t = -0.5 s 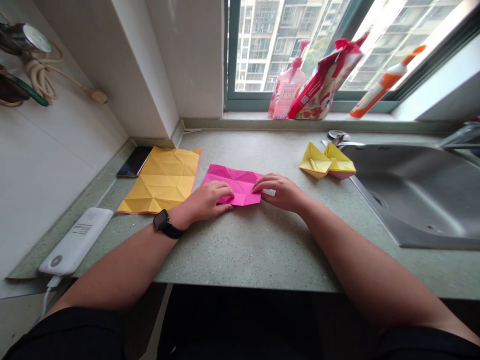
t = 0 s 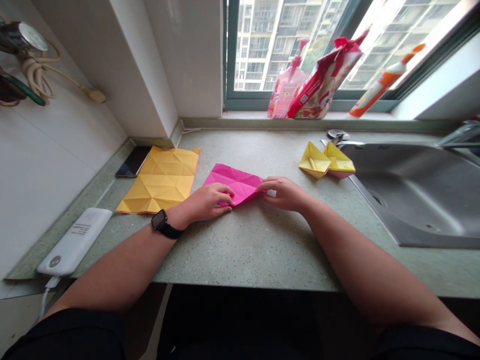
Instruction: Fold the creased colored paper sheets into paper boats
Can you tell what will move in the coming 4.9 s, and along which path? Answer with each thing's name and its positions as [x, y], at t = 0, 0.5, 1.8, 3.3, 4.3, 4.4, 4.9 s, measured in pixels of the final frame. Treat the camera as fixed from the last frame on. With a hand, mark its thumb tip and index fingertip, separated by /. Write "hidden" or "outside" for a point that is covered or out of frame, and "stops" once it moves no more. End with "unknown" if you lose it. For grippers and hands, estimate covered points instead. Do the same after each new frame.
left hand: [232, 208]/[233, 209] [233, 206]/[244, 200] [235, 216]/[245, 206] [242, 215]/[250, 195] [234, 212]/[233, 214] [234, 212]/[232, 214] [227, 205]/[230, 199]
right hand: [262, 196]/[254, 198] [256, 191]/[250, 185] [252, 204]/[244, 204] [262, 181]/[257, 184] [255, 192]/[252, 197] [255, 192]/[252, 197] [252, 197]/[245, 196]

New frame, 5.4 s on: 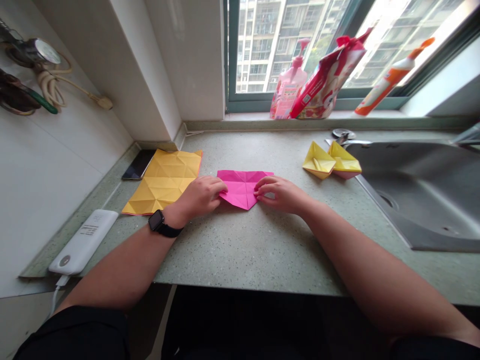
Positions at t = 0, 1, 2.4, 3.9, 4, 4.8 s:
left hand: [218, 197]/[227, 196] [234, 198]/[233, 185] [238, 219]/[249, 216] [221, 196]/[221, 191] [220, 194]/[219, 189] [237, 232]/[248, 208]
right hand: [256, 198]/[254, 201] [253, 203]/[251, 208] [250, 201]/[246, 196] [244, 205]/[244, 192] stops

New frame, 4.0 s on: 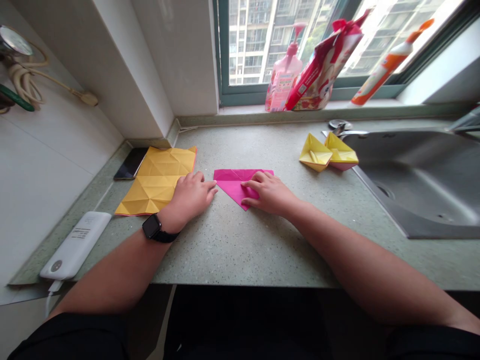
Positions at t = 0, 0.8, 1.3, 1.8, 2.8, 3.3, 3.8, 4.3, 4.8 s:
left hand: [215, 191]/[215, 186] [234, 229]/[245, 204] [234, 237]/[245, 209] [238, 216]/[239, 209] [235, 212]/[233, 200] [228, 203]/[235, 202] [227, 197]/[234, 191] [223, 194]/[236, 187] [231, 201]/[242, 202]
right hand: [241, 201]/[241, 188] [243, 202]/[241, 187] [250, 189]/[241, 186] [256, 188]/[244, 187] [252, 200]/[238, 197] [252, 199]/[244, 203] [252, 196]/[240, 190] [254, 191]/[242, 188] [245, 195]/[247, 194]

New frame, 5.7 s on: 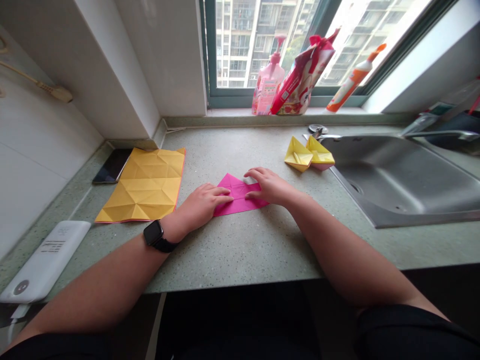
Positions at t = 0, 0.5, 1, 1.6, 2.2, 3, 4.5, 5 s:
pink creased paper sheet: [235, 196] [236, 196] [233, 194] [231, 195] [233, 195] [234, 193] [229, 192] [229, 188]
left hand: [224, 202]/[234, 203] [222, 202]/[234, 203] [227, 205]/[237, 202] [216, 203]/[224, 206] [201, 200]/[213, 205] [209, 202]/[212, 204] [222, 205]/[224, 200] [214, 205]/[224, 200]
right hand: [246, 196]/[242, 180] [264, 193]/[256, 174] [240, 194]/[234, 197] [238, 197]/[234, 200] [241, 195]/[236, 198] [241, 194]/[237, 196] [258, 184]/[242, 175] [242, 196]/[235, 200]

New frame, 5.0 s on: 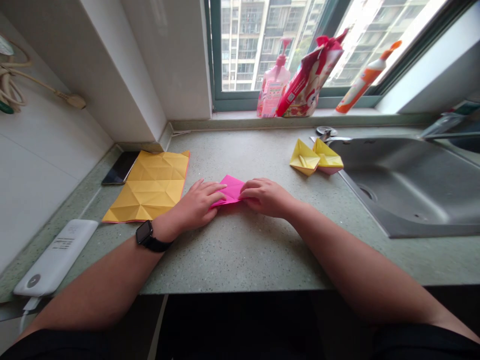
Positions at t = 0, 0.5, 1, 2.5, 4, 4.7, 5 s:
left hand: [216, 208]/[227, 203] [221, 205]/[226, 192] [216, 199]/[225, 185] [221, 206]/[234, 208] [229, 213]/[237, 208] [209, 208]/[207, 212] [207, 195]/[207, 199]
right hand: [245, 200]/[237, 203] [243, 204]/[232, 200] [243, 201]/[234, 194] [237, 202]/[235, 184] [239, 201]/[236, 206] stops

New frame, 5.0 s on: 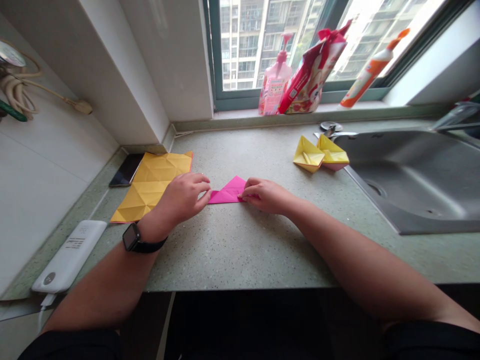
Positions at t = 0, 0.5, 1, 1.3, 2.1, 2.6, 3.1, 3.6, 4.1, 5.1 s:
pink creased paper sheet: [235, 192] [236, 190] [241, 192] [241, 191] [231, 189] [225, 187] [222, 195] stops
left hand: [211, 194]/[210, 198] [229, 212]/[234, 209] [226, 212]/[232, 209] [226, 212]/[232, 208] [236, 221]/[240, 205] [232, 214]/[237, 202] [231, 210]/[239, 209] [231, 209]/[241, 210] [230, 209]/[243, 209] [236, 216]/[245, 208]
right hand: [243, 199]/[240, 204] [241, 200]/[237, 197] [257, 200]/[252, 185] [266, 196]/[262, 179] [243, 198]/[237, 189] [243, 205]/[240, 199] [247, 199]/[245, 202] [249, 196]/[247, 202] [247, 194]/[245, 198] [247, 197]/[246, 196]

